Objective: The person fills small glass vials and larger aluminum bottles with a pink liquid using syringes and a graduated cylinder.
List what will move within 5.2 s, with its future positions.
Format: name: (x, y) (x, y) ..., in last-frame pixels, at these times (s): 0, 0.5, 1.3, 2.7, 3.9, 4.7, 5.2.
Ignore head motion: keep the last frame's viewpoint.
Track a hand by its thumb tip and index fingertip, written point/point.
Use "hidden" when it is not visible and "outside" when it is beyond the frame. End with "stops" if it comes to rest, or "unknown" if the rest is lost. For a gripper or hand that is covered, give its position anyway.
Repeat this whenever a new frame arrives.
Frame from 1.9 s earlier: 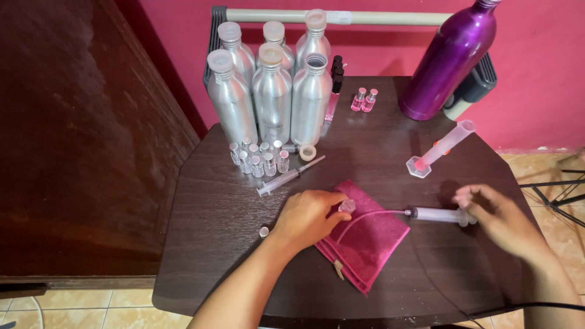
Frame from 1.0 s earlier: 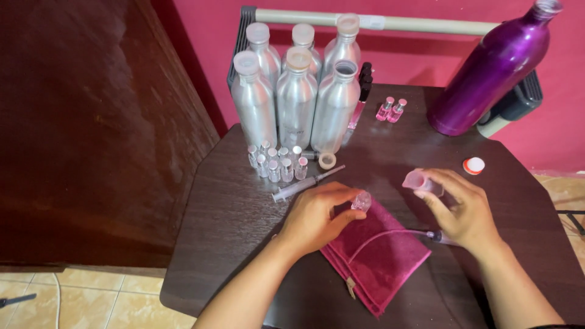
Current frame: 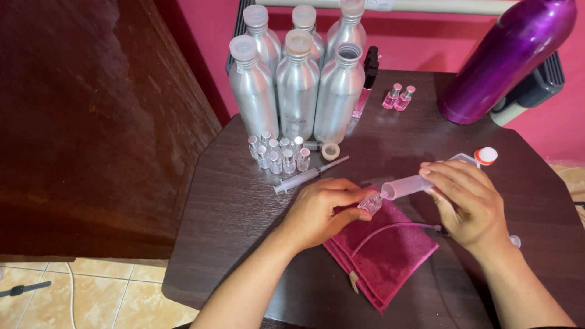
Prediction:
left hand: (370, 215)/(374, 196) (372, 218)/(375, 198) (369, 218)/(375, 199) (369, 220)/(375, 201) (370, 220)/(375, 205) (370, 220)/(376, 209) (371, 220)/(375, 211)
right hand: (427, 187)/(423, 174) (429, 181)/(425, 174) (441, 179)/(428, 176) stops

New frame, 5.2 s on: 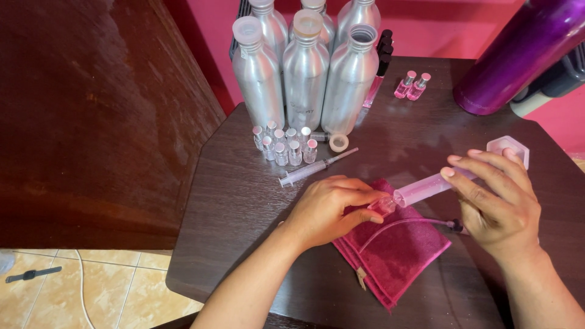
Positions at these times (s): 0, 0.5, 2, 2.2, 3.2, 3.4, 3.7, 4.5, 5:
clear plastic graduated cylinder: (448, 180) (449, 179) outside outside outside outside (513, 129) (482, 134) (482, 134)
small open glass vial: (382, 207) (382, 206) (377, 212) (377, 212) (376, 218) (374, 221) (371, 207) stops
small silver vial cap: hidden hidden (284, 222) (284, 222) (284, 222) (284, 222) (283, 215) (282, 197) (288, 183)
left hand: (382, 217)/(387, 207) (381, 216)/(386, 203) (377, 221)/(381, 208) (378, 221)/(378, 209) (377, 225)/(363, 221) (378, 226)/(362, 226) (364, 208)/(365, 190) (278, 203)/(284, 199) (289, 194)/(292, 174)
right hand: (461, 174)/(445, 176) (461, 173)/(445, 176) outside outside unknown

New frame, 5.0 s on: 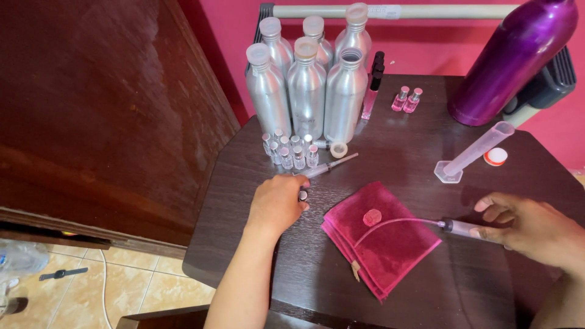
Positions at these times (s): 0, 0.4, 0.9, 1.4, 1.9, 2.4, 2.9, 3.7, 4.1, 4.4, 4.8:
syringe with needle: (313, 172) (313, 171) (326, 168) (355, 172) (395, 203) (420, 195) (580, 171) (474, 213) (439, 218) (429, 219) (395, 227)
syringe with flexible tube: (472, 230) (472, 230) (478, 220) (471, 242) (462, 270) stops
small silver vial cap: (303, 196) hidden hidden hidden hidden hidden hidden hidden hidden hidden (298, 216)
thin clear needle cap: (346, 158) (346, 158) (361, 161) (333, 119) (349, 170) (325, 163) (319, 182) (309, 214) stops
left hand: (303, 206)/(306, 188) (311, 178)/(306, 172) (314, 176)/(312, 175) (358, 187)/(361, 176) (345, 190)/(358, 181) (316, 157)/(325, 155) (348, 179)/(341, 162) (328, 186)/(332, 180) (348, 190)/(347, 186) (356, 197)/(358, 191) (391, 222)/(396, 201)
right hand: (472, 233)/(477, 216) (470, 240)/(469, 216) (469, 227)/(456, 227) (441, 230)/(438, 196) (404, 221)/(395, 219) (441, 209)/(439, 194) outside/(584, 159) (532, 204)/(494, 205) (480, 215)/(448, 211) (462, 216)/(434, 213) (432, 221)/(421, 210)

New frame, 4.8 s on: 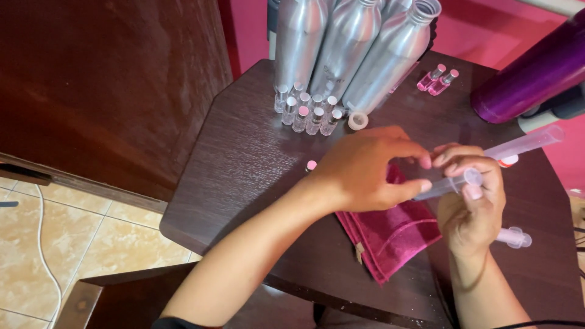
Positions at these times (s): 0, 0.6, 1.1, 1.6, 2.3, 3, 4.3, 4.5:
left hand: (425, 183)/(428, 164) (434, 205)/(438, 176) (429, 199)/(426, 184) (430, 202)/(427, 187) (429, 204)/(427, 189) (429, 204)/(432, 189) (426, 203)/(429, 187) (425, 203)/(428, 186)
right hand: (469, 188)/(454, 176) (460, 177)/(451, 167) (447, 179)/(443, 169) (452, 183)/(447, 177) (455, 185)/(451, 176) (461, 187)/(458, 178) (466, 179)/(465, 174) (467, 179)/(464, 172)

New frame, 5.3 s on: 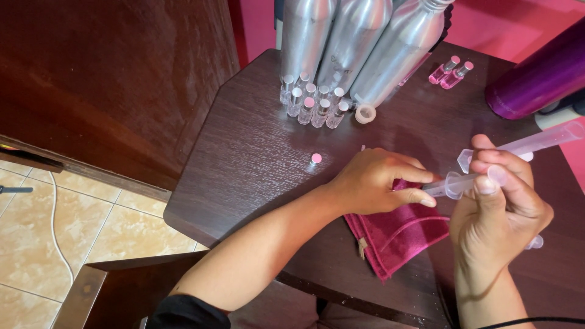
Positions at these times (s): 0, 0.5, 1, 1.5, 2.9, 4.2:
small open glass vial: hidden hidden hidden hidden (396, 196) (418, 168)
syringe with needle: (448, 186) (449, 186) (452, 188) (454, 185) (477, 197) (522, 187)
left hand: (434, 201)/(436, 184) (434, 201)/(438, 183) (435, 203)/(439, 183) (435, 201)/(437, 183) (386, 208)/(392, 189) (406, 169)/(414, 156)
right hand: (485, 177)/(486, 173) (490, 179)/(495, 172) (498, 178)/(498, 169) (499, 180)/(499, 164) outside/(478, 187) outside/(576, 179)

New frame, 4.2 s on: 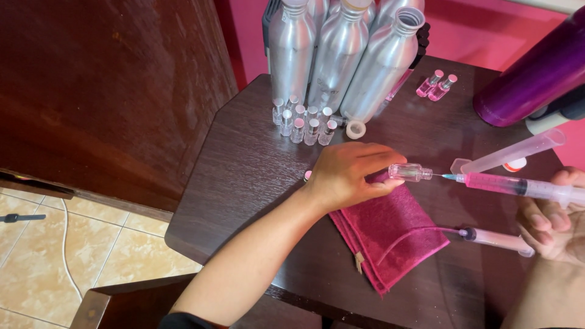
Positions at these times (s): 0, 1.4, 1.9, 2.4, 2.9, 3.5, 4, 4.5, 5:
small open glass vial: (409, 173) (411, 182) stops
syringe with needle: (512, 186) (510, 198) stops
left hand: (397, 174)/(403, 161) (400, 186)/(406, 172) (402, 187)/(406, 173) stops
right hand: (578, 202)/(563, 174) outside/(564, 187) outside/(565, 189) outside/(564, 189) (584, 241)/(567, 190) (583, 221)/(565, 189) stops

